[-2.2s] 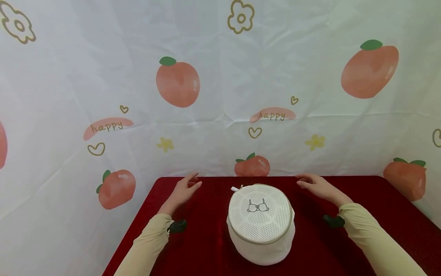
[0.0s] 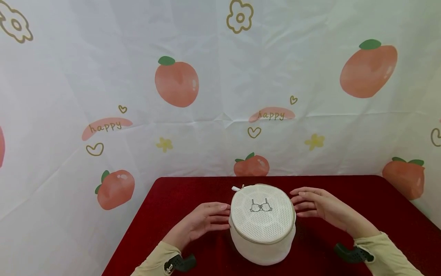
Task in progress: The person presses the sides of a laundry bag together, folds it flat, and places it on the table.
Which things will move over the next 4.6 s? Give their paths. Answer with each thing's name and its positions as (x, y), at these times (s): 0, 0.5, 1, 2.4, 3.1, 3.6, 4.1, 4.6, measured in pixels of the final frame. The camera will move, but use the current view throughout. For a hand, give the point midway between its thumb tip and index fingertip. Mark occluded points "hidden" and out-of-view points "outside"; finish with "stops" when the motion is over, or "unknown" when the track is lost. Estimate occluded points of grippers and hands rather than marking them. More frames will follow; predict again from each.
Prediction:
round white mesh laundry bag: (263, 222) (262, 223) (263, 223) (259, 224) (257, 229) stops
left hand: (227, 209) (234, 210) (237, 210) (234, 210) (233, 219) (233, 222) stops
right hand: (294, 195) (288, 202) (286, 203) (281, 211) (277, 219) (276, 222) stops

